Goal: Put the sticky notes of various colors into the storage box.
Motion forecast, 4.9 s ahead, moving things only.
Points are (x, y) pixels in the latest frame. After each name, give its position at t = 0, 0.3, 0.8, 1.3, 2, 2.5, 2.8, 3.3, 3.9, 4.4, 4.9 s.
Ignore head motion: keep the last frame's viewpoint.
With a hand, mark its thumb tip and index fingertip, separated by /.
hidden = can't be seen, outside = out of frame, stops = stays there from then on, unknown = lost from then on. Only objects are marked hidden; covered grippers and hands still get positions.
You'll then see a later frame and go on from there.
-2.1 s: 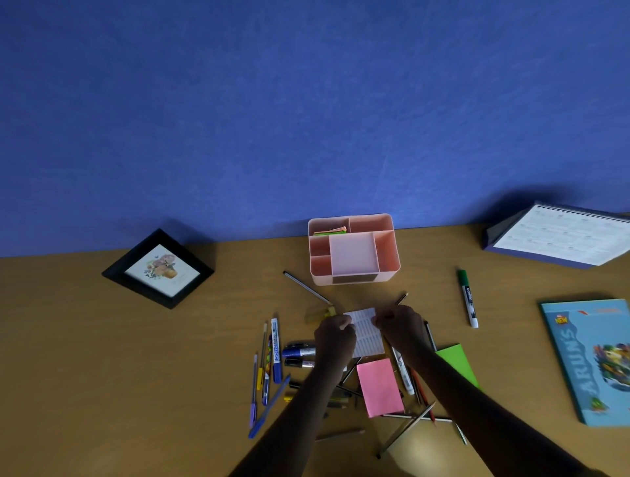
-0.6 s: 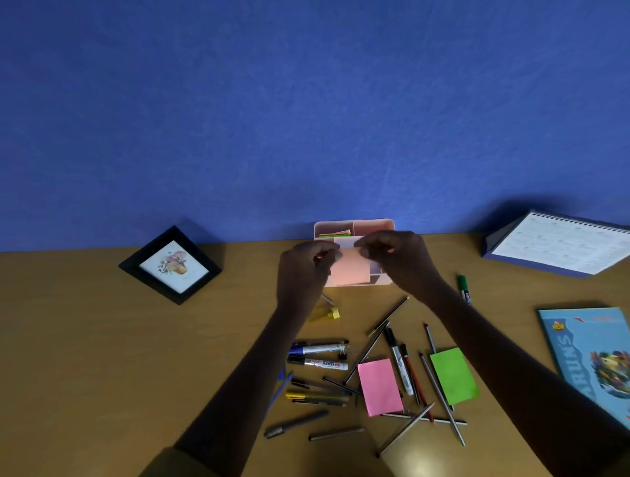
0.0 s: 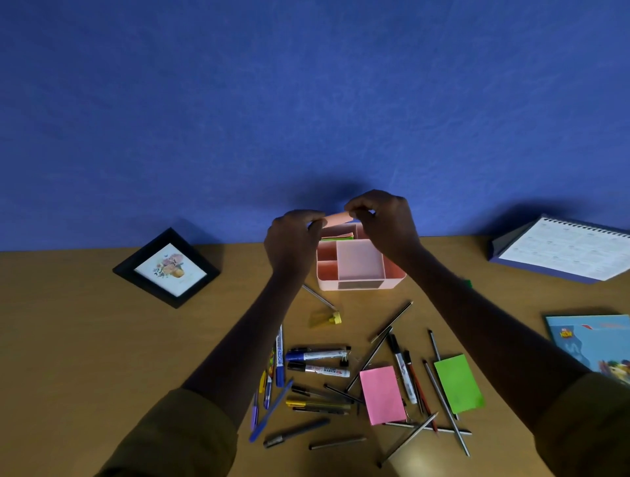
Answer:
peach sticky note pad: (337, 219) (338, 229) (336, 236) stops
green sticky note pad: (459, 384) (459, 384) (459, 384) (459, 384) (459, 384) (459, 384) (459, 384) (465, 385) (479, 377) (430, 323) (364, 260)
left hand: (318, 215)/(317, 210) (322, 223)/(323, 218) (321, 232)/(323, 225) (321, 237)/(325, 223) (398, 295)/(401, 292) (436, 351)/(443, 343) (433, 363)/(443, 350) (451, 361)/(452, 348) (461, 354)/(462, 349) (413, 300)/(412, 294) (343, 237)/(342, 244)
right hand: (357, 210)/(352, 209) (356, 219)/(350, 218) (355, 231)/(350, 229) (354, 237)/(347, 224) (417, 274)/(412, 268) (464, 373)/(460, 358) (469, 399)/(468, 386) (471, 400)/(469, 384) (497, 373)/(494, 357) (440, 305)/(436, 297) (374, 250)/(370, 240)

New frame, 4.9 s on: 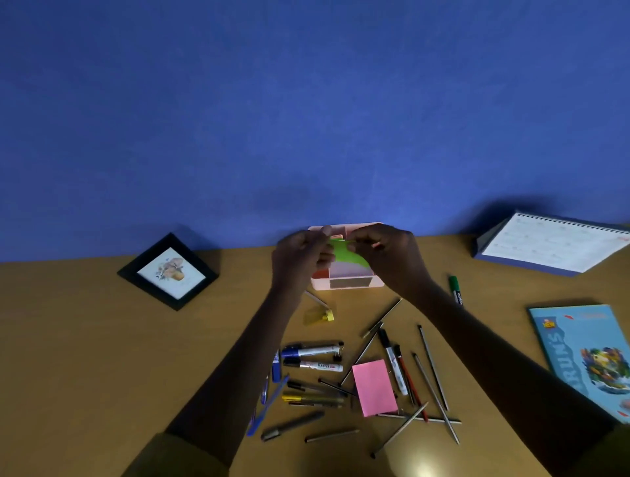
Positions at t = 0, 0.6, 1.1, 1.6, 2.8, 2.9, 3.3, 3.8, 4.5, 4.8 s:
green sticky note pad: (346, 254) (323, 231) (322, 207) (327, 211) (324, 230) (324, 232) stops
left hand: (327, 234)/(327, 240) (300, 230)/(304, 222) (307, 213)/(310, 212) (313, 204)/(314, 206) (306, 226)/(306, 225) (308, 228)/(308, 227) (311, 240)/(311, 230) (307, 234)/(306, 224) (346, 334)/(351, 336) (355, 382)/(361, 382)
right hand: (356, 245)/(352, 236) (344, 223)/(352, 194) (326, 224)/(329, 223) (334, 199)/(334, 198) (337, 224)/(324, 216) (341, 228)/(327, 219) (343, 235)/(328, 226) (348, 239)/(332, 222) (371, 319)/(363, 301) (376, 381)/(369, 352)

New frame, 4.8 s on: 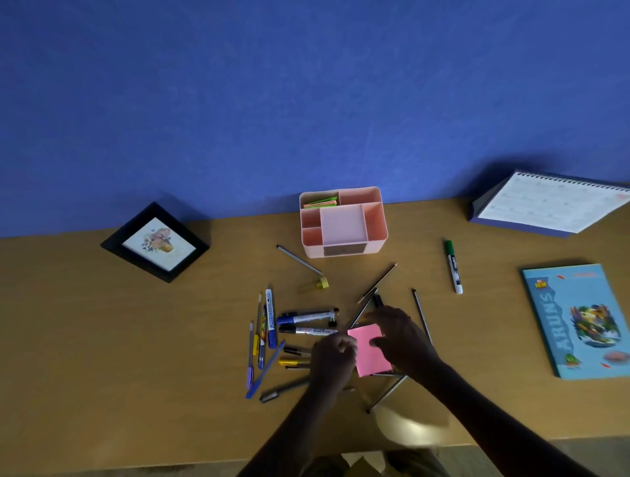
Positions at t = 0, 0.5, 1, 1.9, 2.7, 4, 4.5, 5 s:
pink sticky note pad: (369, 350) (368, 351) (369, 353) (337, 305) (317, 200) stops
left hand: (351, 346)/(357, 345) (359, 358)/(355, 345) (360, 361)/(356, 349) (327, 303)/(337, 299) (297, 191)/(304, 182) (303, 198)/(306, 192) (303, 200)/(306, 194) (305, 252)/(310, 245)
right hand: (371, 344)/(365, 317) (379, 372)/(372, 325) (377, 349)/(380, 317) (336, 309)/(333, 285) (335, 186)/(330, 180) (338, 199)/(330, 193) (342, 205)/(333, 197) (365, 266)/(363, 253)

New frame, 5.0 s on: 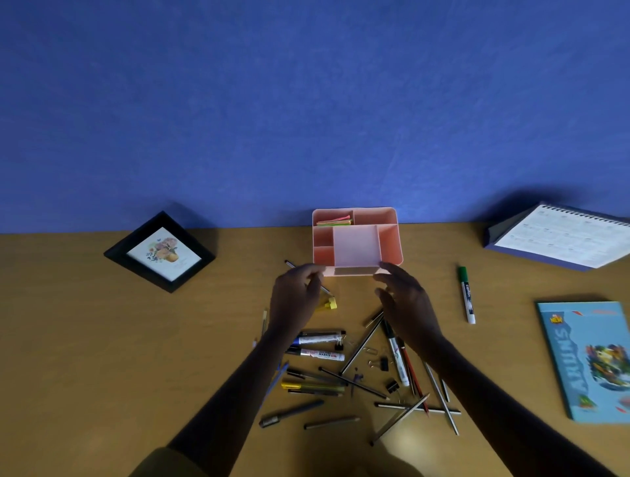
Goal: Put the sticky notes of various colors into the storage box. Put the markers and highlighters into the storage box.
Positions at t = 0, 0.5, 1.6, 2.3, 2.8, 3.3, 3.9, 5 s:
black-capped white marker: (397, 355) (400, 362) (376, 322) (317, 239) (318, 236) (302, 257) stops
blue-capped white marker: (317, 338) (317, 338) (317, 338) (311, 344) (311, 343) (310, 343) (319, 329) (319, 236)
left hand: (318, 274)/(322, 266) (312, 328)/(317, 322) (296, 337)/(303, 330) (292, 343)/(301, 340) (291, 342)/(298, 341) (298, 341)/(301, 337) (315, 322)/(308, 312) (314, 371)/(313, 353)
right hand: (378, 291)/(376, 278) (390, 335)/(389, 323) (375, 289)/(376, 276) (324, 228)/(325, 217) (329, 231)/(330, 214) (331, 298)/(332, 279) (318, 329)/(319, 318) (324, 228)/(321, 218)

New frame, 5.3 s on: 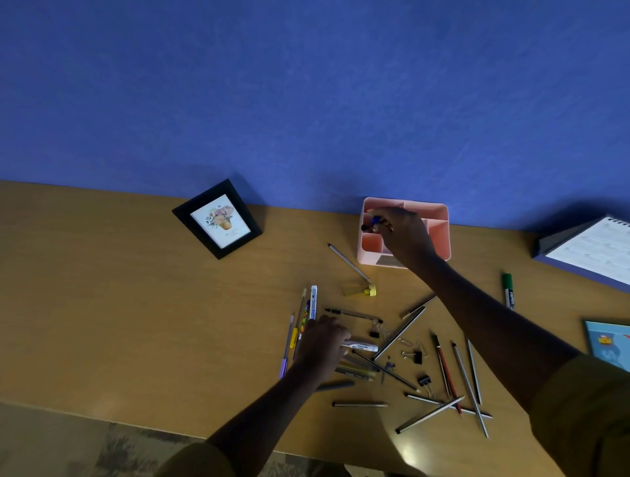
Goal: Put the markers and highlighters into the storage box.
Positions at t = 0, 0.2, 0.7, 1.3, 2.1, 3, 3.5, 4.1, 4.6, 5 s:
black-capped white marker: (355, 345) (357, 345) (359, 335) (357, 303) (398, 224) (379, 216) (370, 219) (367, 215) stops
blue whiteboard marker: (313, 304) (313, 304) (313, 304) (313, 304) (313, 307) (311, 309) (316, 309) (331, 279) (367, 243) (378, 209)
left hand: (347, 346)/(348, 334) (346, 344)/(347, 335) (351, 336)/(347, 337) (359, 305)/(361, 309) (320, 330)/(316, 326) (318, 328)/(310, 324) (317, 331)/(313, 329) (327, 288)/(325, 284) (368, 240)/(363, 234) (383, 202)/(374, 198)
right hand: (383, 222)/(379, 213) (380, 226)/(375, 210) (390, 274)/(391, 254) (369, 339)/(371, 317) (415, 227)/(418, 215) (386, 211)/(381, 204) (386, 216)/(377, 207) (443, 290)/(440, 276) (497, 328)/(497, 318) (510, 325)/(526, 307)

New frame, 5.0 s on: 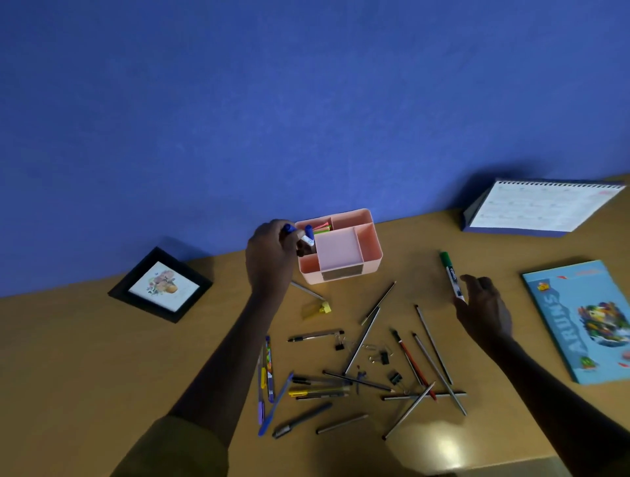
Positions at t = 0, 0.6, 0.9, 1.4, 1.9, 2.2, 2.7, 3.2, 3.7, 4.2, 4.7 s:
green-capped white marker: (452, 276) (450, 270) (448, 267) (441, 259) (411, 256) (349, 235) (308, 233) (304, 236) (311, 239) (306, 239) (303, 242)
left hand: (295, 228)/(288, 227) (304, 235)/(296, 236) (306, 241)/(297, 227) (302, 240)/(296, 226) (285, 256)/(281, 250) (286, 263)/(283, 257) (287, 261)/(282, 254) (293, 243)/(293, 240) (293, 238)/(287, 235) (291, 236)/(291, 231) (268, 287)/(267, 283)
right hand: (456, 301)/(465, 279) (452, 286)/(456, 274) (453, 279)/(456, 274) (445, 270)/(447, 256) (411, 240)/(414, 226) (357, 215)/(362, 206) (312, 221)/(312, 212) (306, 231)/(302, 223) (313, 241)/(316, 229) (312, 236)/(312, 222) (322, 270)/(326, 262)

